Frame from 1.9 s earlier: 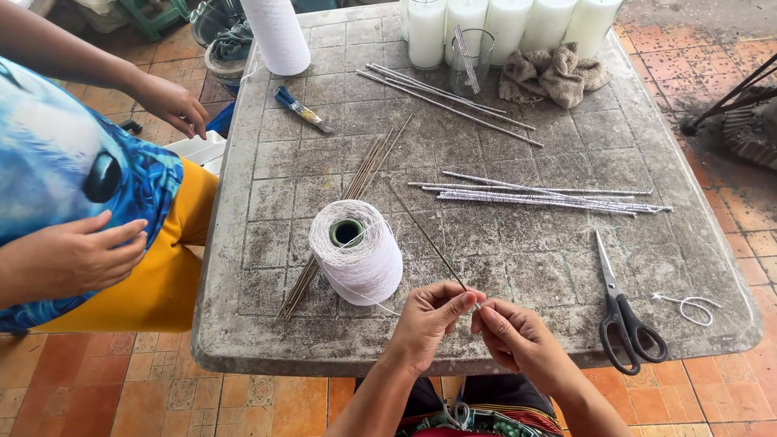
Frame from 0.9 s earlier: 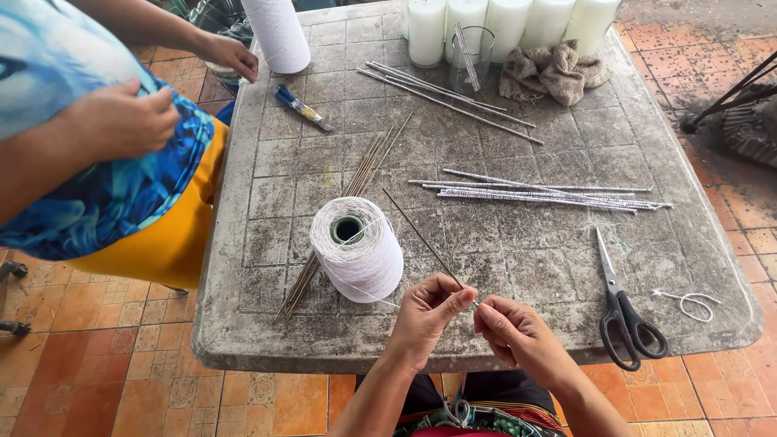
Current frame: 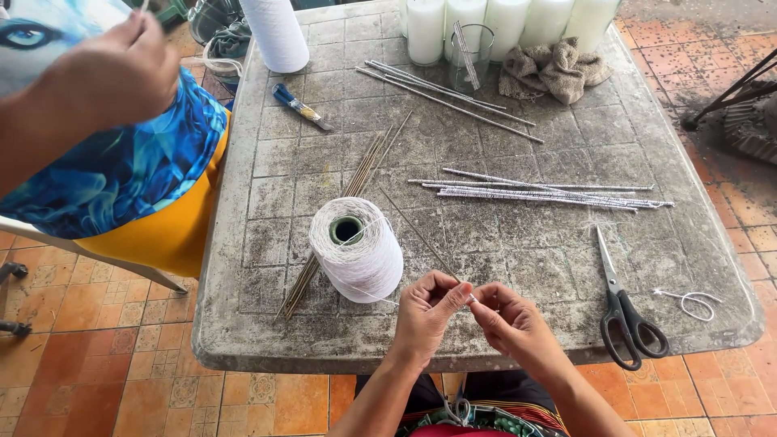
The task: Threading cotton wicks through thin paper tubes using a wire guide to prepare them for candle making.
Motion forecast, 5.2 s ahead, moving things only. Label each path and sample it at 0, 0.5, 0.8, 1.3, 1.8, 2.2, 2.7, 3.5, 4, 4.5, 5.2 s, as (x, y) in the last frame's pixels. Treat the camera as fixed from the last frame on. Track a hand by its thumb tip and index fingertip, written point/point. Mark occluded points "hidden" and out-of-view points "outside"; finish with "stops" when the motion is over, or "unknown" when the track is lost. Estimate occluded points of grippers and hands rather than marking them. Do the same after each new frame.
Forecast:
thin rod partly wrapped in white string: (461, 285) (463, 284) (463, 282) (462, 281) (463, 284) (464, 286) (471, 292) (475, 297) (476, 300) (477, 307) (476, 306)
left hand: (469, 289)/(463, 295) (470, 294)/(473, 289) (467, 292)/(471, 287) (467, 292)/(470, 286) (464, 290)/(467, 287) (465, 294)/(469, 290) (471, 300)/(474, 295) (475, 307)/(479, 300) (475, 309)/(476, 304) (473, 312)/(480, 301) (475, 303)/(486, 299)
right hand: (474, 307)/(474, 313) (483, 301)/(470, 315) (476, 306)/(475, 307) (481, 301)/(469, 317) (474, 311)/(478, 307) (474, 315)/(476, 309) (476, 316)/(482, 314) (480, 323)/(485, 313) (480, 321)/(484, 316) (484, 314)/(480, 324) (485, 309)/(480, 329)

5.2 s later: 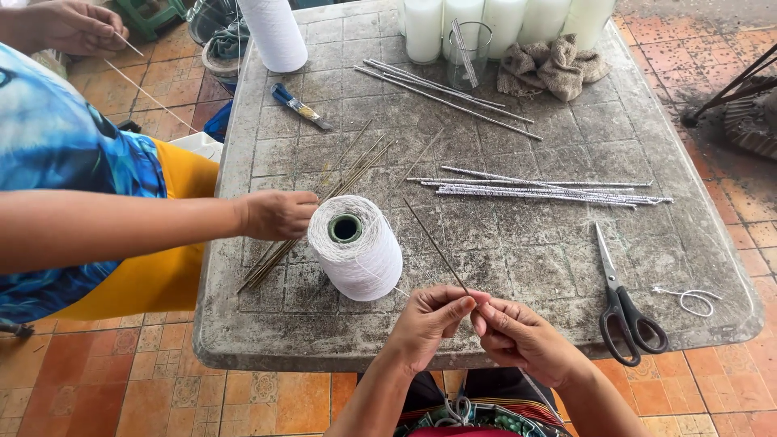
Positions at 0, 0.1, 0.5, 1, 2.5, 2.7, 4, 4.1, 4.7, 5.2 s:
thin rod partly wrapped in white string: (475, 303) (475, 302) (483, 287) (482, 294) hidden hidden (537, 289) (604, 277) (472, 280) (472, 281)
white cotton wick string: (399, 291) (401, 290) (399, 292) hidden (441, 292) (403, 246) (495, 355) (496, 354) (375, 360) (433, 346)
left hand: (473, 300)/(484, 297) (475, 300)/(478, 302) (470, 298)/(475, 297) (473, 301)/(479, 283) (405, 242)/(411, 253) (499, 303)/(490, 299) (520, 336)/(533, 253) (481, 330)/(508, 348) (474, 306)/(465, 260) (464, 283)/(470, 273)
right hand: (484, 306)/(479, 327) (482, 306)/(480, 328) (489, 304)/(478, 278) (491, 311)/(484, 293) (669, 281)/(672, 232) (529, 310)/(532, 332) (515, 290)/(514, 280) (562, 252)/(574, 251) (469, 289)/(470, 284) (474, 291)/(479, 289)

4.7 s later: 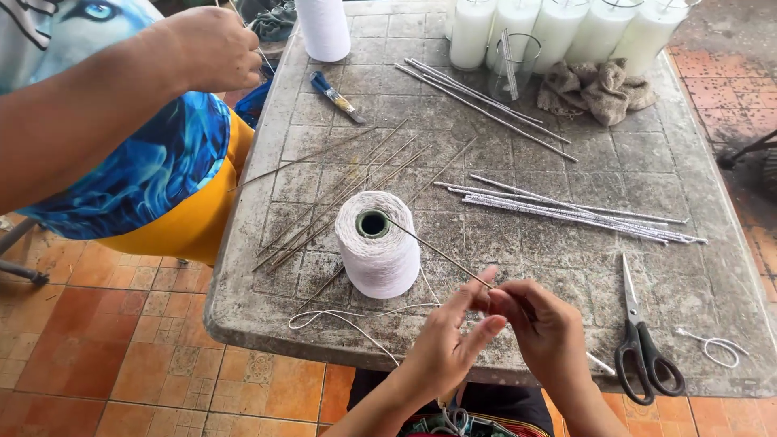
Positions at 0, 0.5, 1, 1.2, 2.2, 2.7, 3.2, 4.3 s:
thin rod partly wrapped in white string: (500, 294) (499, 294) (496, 302) (497, 300) (481, 309) (486, 312) (490, 314) (492, 317)
white cotton wick string: (395, 359) (454, 355) stops
left hand: (504, 320)/(497, 272) (493, 296)/(499, 286) (487, 298)/(496, 288) (485, 294)/(490, 288) (476, 299)/(458, 302) (475, 298)/(460, 303) (462, 296)/(482, 273) (467, 301)/(469, 293)
right hand: (494, 302)/(496, 297) (499, 305)/(503, 304) (500, 299)/(485, 321) (489, 312)/(491, 306) (486, 315)/(478, 339) (491, 319)/(491, 347) (497, 321)/(498, 352) (502, 323)/(509, 356)

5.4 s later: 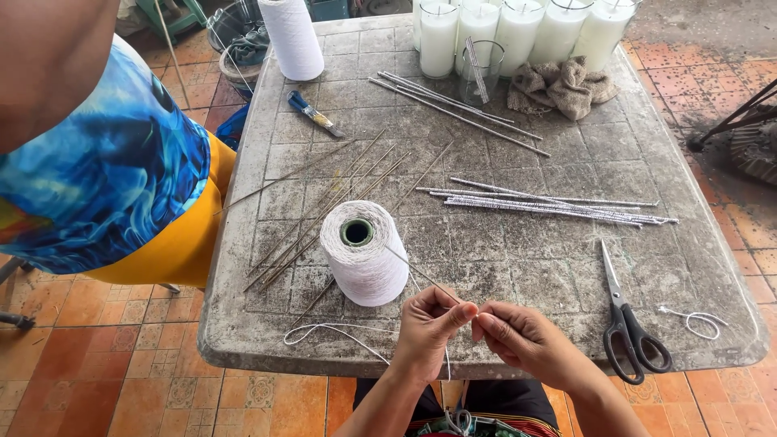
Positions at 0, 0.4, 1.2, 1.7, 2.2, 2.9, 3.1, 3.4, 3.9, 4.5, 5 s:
thin rod partly wrapped in white string: (482, 319) (483, 321) (488, 328) (510, 306) (503, 316) (495, 320) (497, 321) (502, 322) (522, 320) (562, 307) (543, 314)
white cotton wick string: (447, 359) (447, 358) (446, 358) (448, 361) (448, 368) (446, 364) (446, 364) (448, 361) (448, 368) (445, 342) (448, 378)
left hand: (474, 310)/(457, 315) (474, 308)/(456, 313) (470, 312)/(460, 315) (471, 304)/(476, 302) (476, 308)/(481, 293) (473, 307)/(477, 286) (477, 310)/(477, 307) (463, 311)/(468, 276) (473, 307)/(474, 299) (426, 305)/(432, 317) (484, 304)/(488, 298)
right hand: (482, 321)/(475, 343) (480, 320)/(481, 346) (482, 321)/(489, 352) (483, 308)/(480, 300) (488, 311)/(474, 300) (481, 312)/(480, 336) (480, 313)/(480, 339) (486, 315)/(487, 341) (482, 310)/(476, 285) (518, 297)/(507, 274) (502, 304)/(493, 286)

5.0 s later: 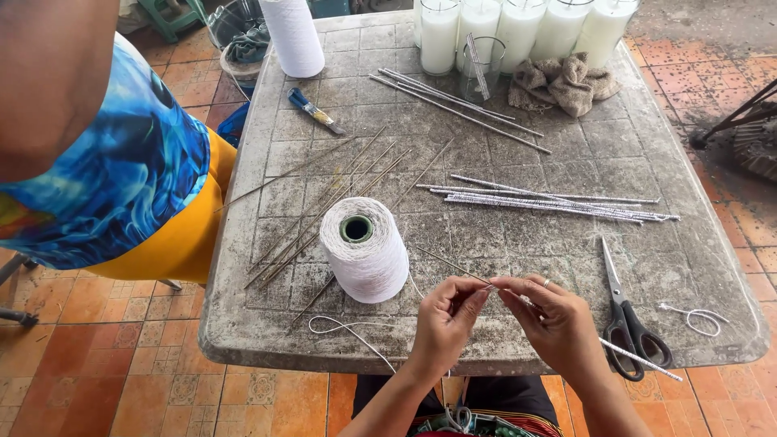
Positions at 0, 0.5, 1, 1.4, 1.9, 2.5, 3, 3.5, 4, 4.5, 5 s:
thin rod partly wrapped in white string: (543, 311) (512, 316) (517, 305) (526, 304) (513, 312) (512, 322) (513, 321) (512, 324) (513, 323) (518, 325) (525, 328)
left hand: (484, 300)/(488, 295) (478, 293)/(488, 286) (473, 294)/(474, 291) (474, 293)/(471, 293) (473, 304)/(475, 297) (468, 302)/(476, 288) (470, 306)/(467, 300) (467, 302)/(469, 298) (468, 303)/(461, 301) (475, 306)/(466, 301) (475, 304)/(479, 293)
right hand: (502, 300)/(493, 282) (494, 296)/(488, 315) (481, 301)/(482, 293) (481, 298)/(485, 295) (482, 310)/(485, 312) (481, 308)/(473, 325) (482, 310)/(471, 321) (478, 313)/(469, 314) (475, 309)/(472, 319) (481, 308)/(477, 320) (489, 308)/(480, 329)

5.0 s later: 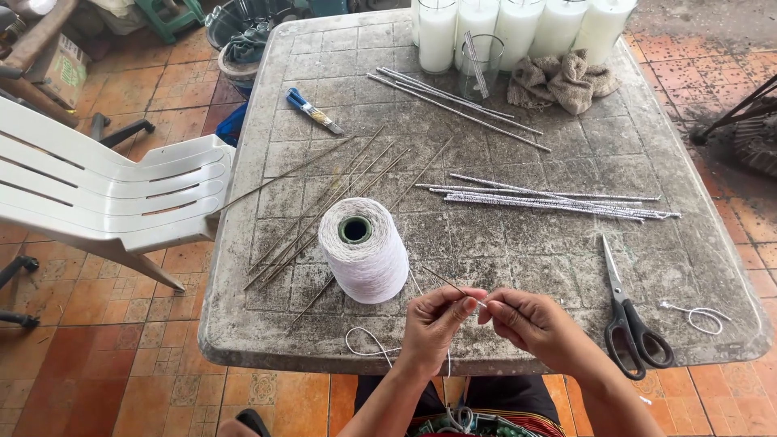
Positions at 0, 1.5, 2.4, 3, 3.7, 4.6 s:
thin rod partly wrapped in white string: (524, 328) (520, 315) (531, 313) (525, 318) (531, 320) (535, 326)
right hand: (489, 308)/(480, 329) (484, 308)/(480, 310) stops

